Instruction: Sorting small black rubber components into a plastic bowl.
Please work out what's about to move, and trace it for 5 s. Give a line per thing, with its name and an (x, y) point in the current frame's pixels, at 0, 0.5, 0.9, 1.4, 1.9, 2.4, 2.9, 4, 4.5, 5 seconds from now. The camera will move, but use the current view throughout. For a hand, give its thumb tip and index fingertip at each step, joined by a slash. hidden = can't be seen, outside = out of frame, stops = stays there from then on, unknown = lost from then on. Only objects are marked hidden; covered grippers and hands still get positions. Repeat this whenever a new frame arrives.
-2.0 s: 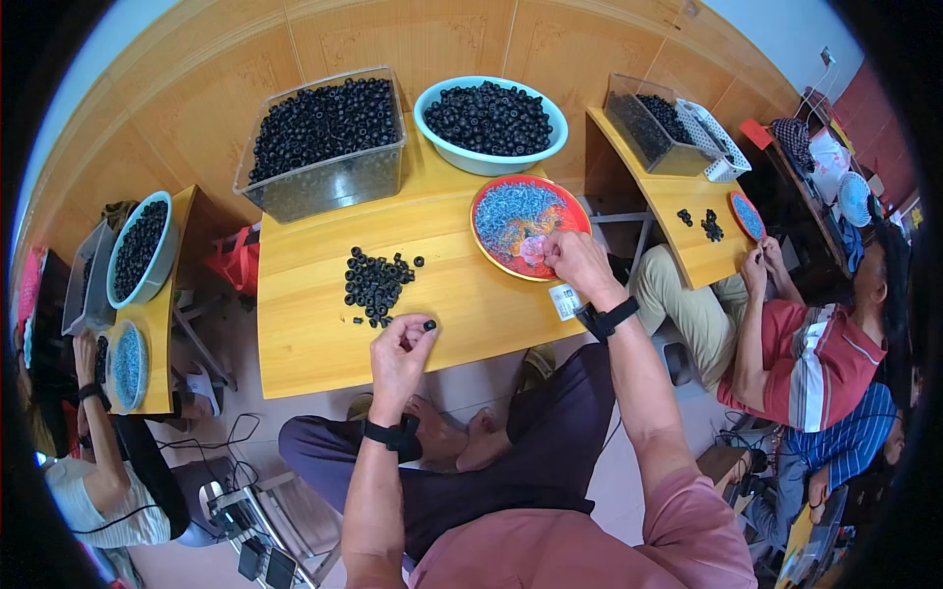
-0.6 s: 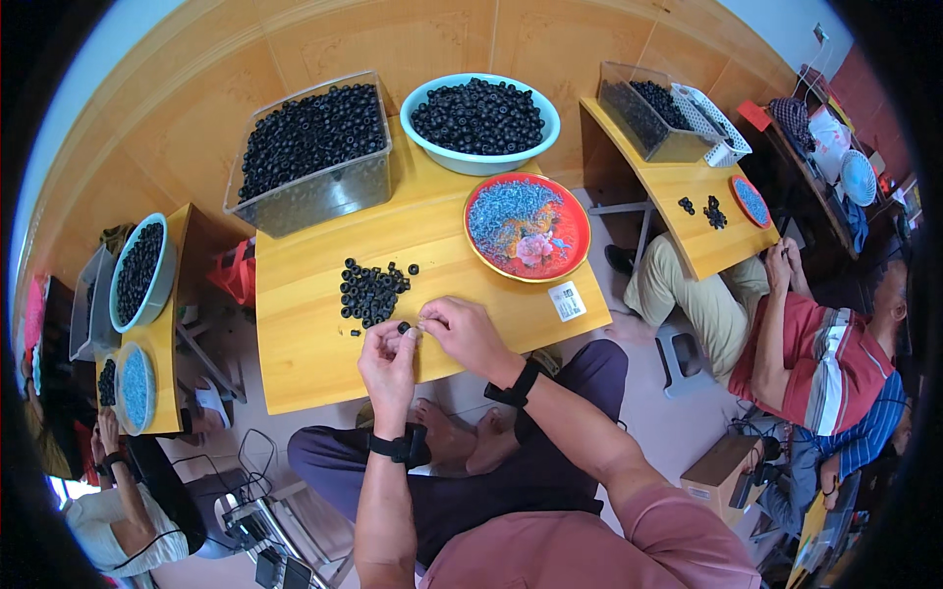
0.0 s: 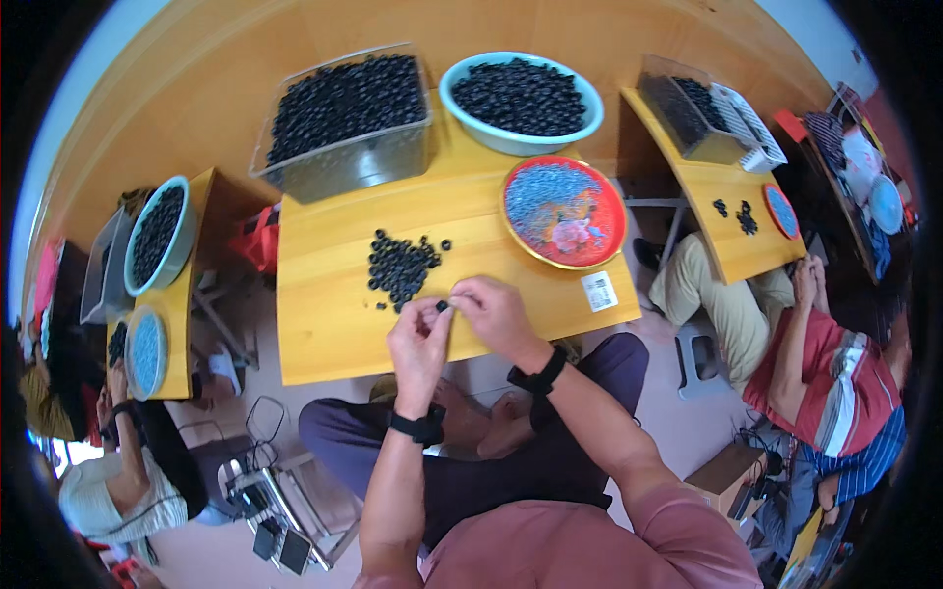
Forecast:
small black rubber ring: (442, 305) (447, 306) (450, 305) (416, 298) (368, 316) (441, 300) (460, 304) stops
small black rubber ring: hidden hidden hidden hidden (418, 301) (450, 297) (465, 301) stops
small metal pin: (448, 305) (452, 307) (454, 306) (418, 298) (368, 316) hidden hidden hidden hidden hidden
left hand: (445, 312)/(435, 306) (452, 309)/(444, 300) (454, 309)/(445, 300) (425, 305)/(414, 295) (376, 319)/(366, 312) (444, 306)/(441, 296) (465, 308)/(459, 298) (460, 307)/(457, 307) (458, 305)/(457, 304) (456, 307)/(456, 299)
right hand: (457, 300)/(457, 296) (459, 303)/(454, 296) (459, 304)/(459, 297) (462, 292)/(460, 282) (429, 303)/(430, 295) (457, 302)/(456, 293) (476, 301)/(475, 292) (472, 305)/(463, 298) (474, 307)/(465, 296) (472, 300)/(465, 289)

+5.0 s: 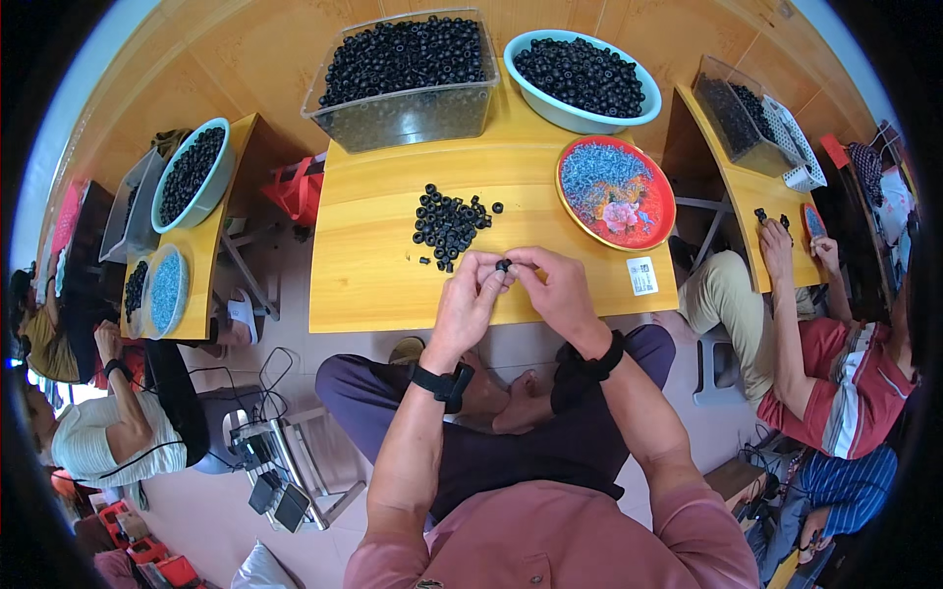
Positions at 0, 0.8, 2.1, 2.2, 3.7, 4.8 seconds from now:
left hand: (501, 271)/(501, 264) (510, 274)/(503, 269) (516, 284)/(511, 263) (517, 284)/(511, 263) (520, 281)/(515, 274) (507, 273)/(503, 254)
right hand: (519, 266)/(513, 254) (517, 265)/(516, 261) (519, 270)/(524, 268) (519, 271)/(524, 269) (613, 128)/(614, 110) (510, 262)/(512, 267)

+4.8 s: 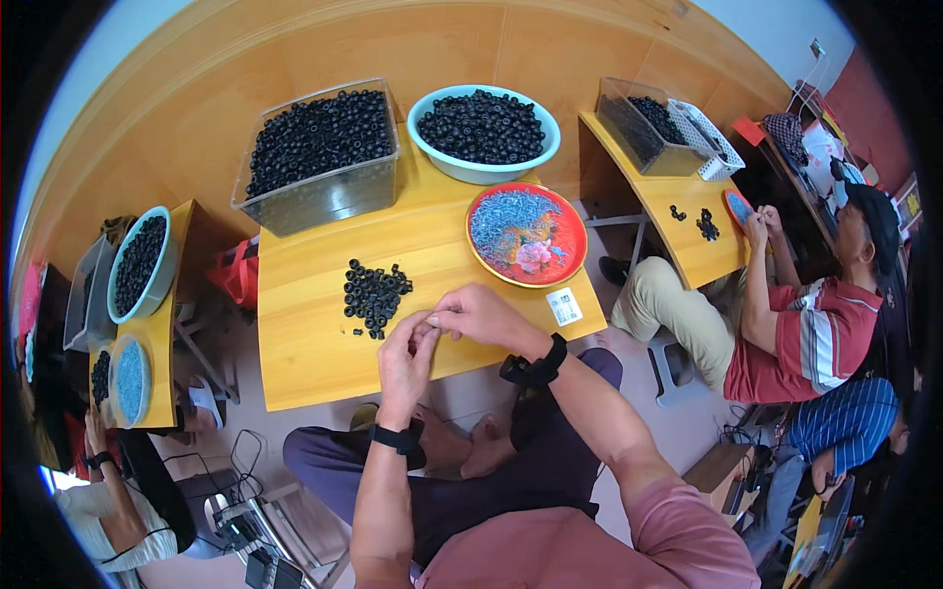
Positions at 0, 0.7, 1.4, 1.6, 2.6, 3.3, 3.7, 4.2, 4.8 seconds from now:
right hand: (435, 319)/(439, 324) (554, 233)/(556, 234) (468, 299)/(459, 290) (445, 317)/(441, 308) (437, 327)/(436, 317) (438, 330)/(437, 320) (438, 333)/(438, 322) (443, 322)/(443, 314) (449, 320)/(447, 315)

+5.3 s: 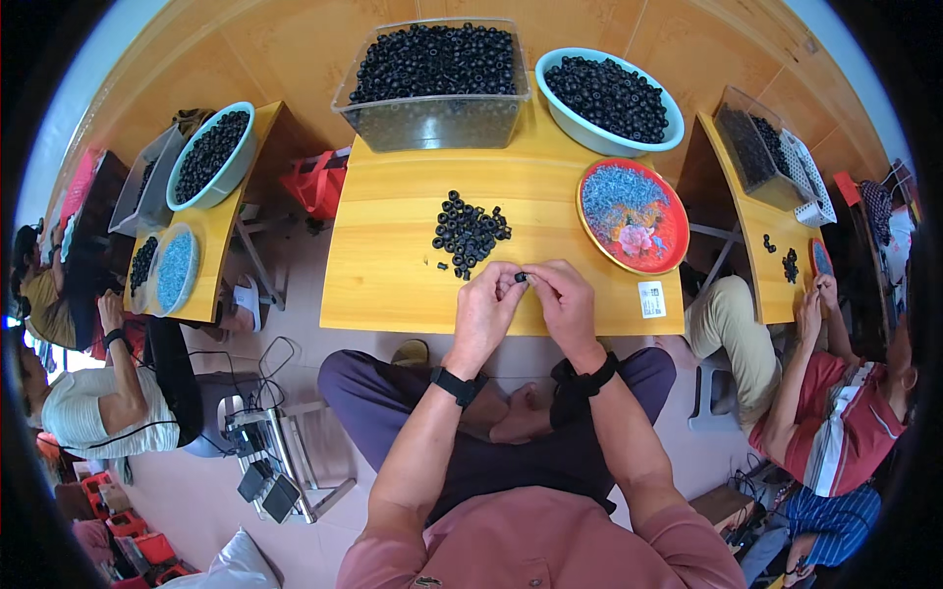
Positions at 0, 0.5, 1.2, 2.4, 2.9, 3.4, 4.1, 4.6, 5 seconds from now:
small black rubber ring: (520, 277) (524, 275) (509, 264) (490, 264) (512, 272) (522, 279) (522, 280) (519, 279) (512, 274)
small black rubber ring: hidden hidden hidden (520, 303) (534, 285) (534, 275) (528, 279) (524, 278) (517, 272)
small black rubber ring: hidden hidden (506, 248) (551, 200) stops
small metal pin: (525, 275) (528, 273) (511, 264) (490, 264) (513, 273) hidden hidden hidden hidden
left hand: (523, 284)/(514, 273) (524, 282)/(517, 272) (513, 270)/(505, 261) (497, 269)/(487, 260) (515, 278)/(507, 268) (522, 287)/(518, 275) (522, 287)/(518, 277) (521, 284)/(515, 282) (518, 280)/(509, 274)
right hand: (535, 279)/(531, 269) (535, 274)/(536, 267) (524, 247)/(523, 241) (532, 283)/(532, 260) (537, 288)/(534, 279) (541, 278)/(541, 268) (539, 278)/(537, 271) (535, 276)/(529, 271) (528, 275)/(525, 268)

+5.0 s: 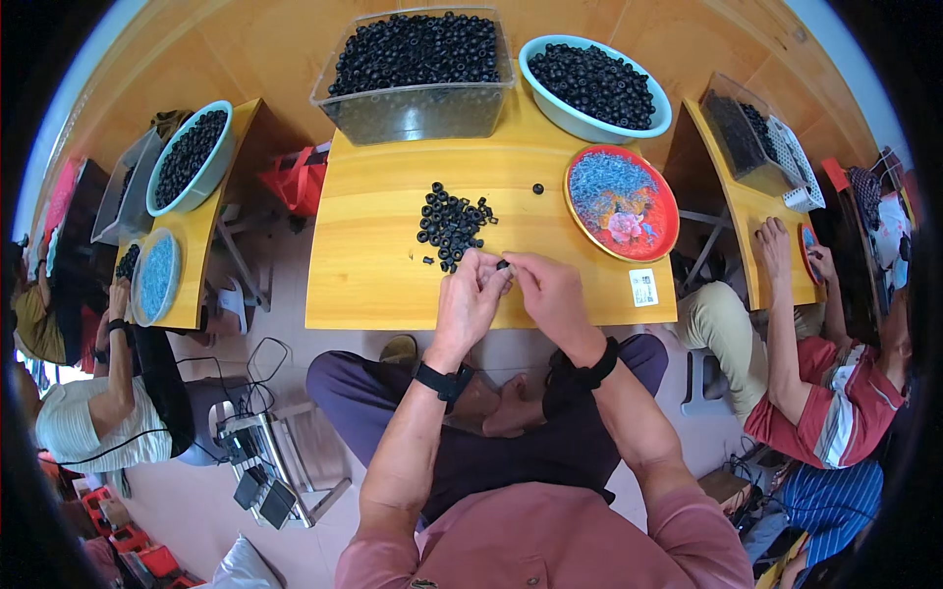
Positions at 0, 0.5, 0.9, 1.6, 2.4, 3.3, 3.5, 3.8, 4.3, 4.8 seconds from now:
small black rubber ring: (538, 188) (538, 188) (538, 188) (538, 188) hidden (503, 268) stops
left hand: (507, 270)/(498, 264) (514, 281)/(506, 260) (508, 283)/(501, 270) (509, 282)/(502, 263) (523, 284)/(502, 298) (503, 273)/(498, 262) (501, 274)/(497, 264) stops
right hand: (517, 266)/(514, 259) (509, 269)/(513, 266) (506, 273)/(511, 273) (549, 236)/(546, 231) (542, 195)/(535, 188) (516, 278)/(506, 259) (517, 282)/(506, 266) (630, 220)/(628, 215) (654, 221)/(651, 223) (557, 255)/(556, 248)

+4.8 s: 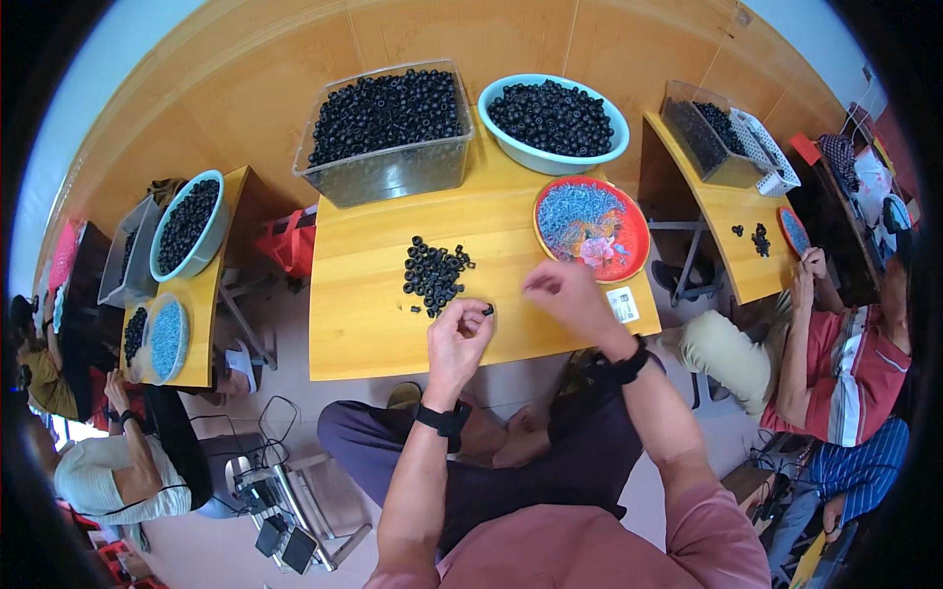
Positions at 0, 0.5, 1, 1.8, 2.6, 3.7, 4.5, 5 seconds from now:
right hand: (532, 289)/(530, 283) (501, 304)/(500, 298) (495, 308)/(498, 298) (494, 310)/(494, 306) (495, 323)/(494, 311) (499, 306)/(503, 302) (499, 310)/(499, 305) (494, 283)/(499, 280)

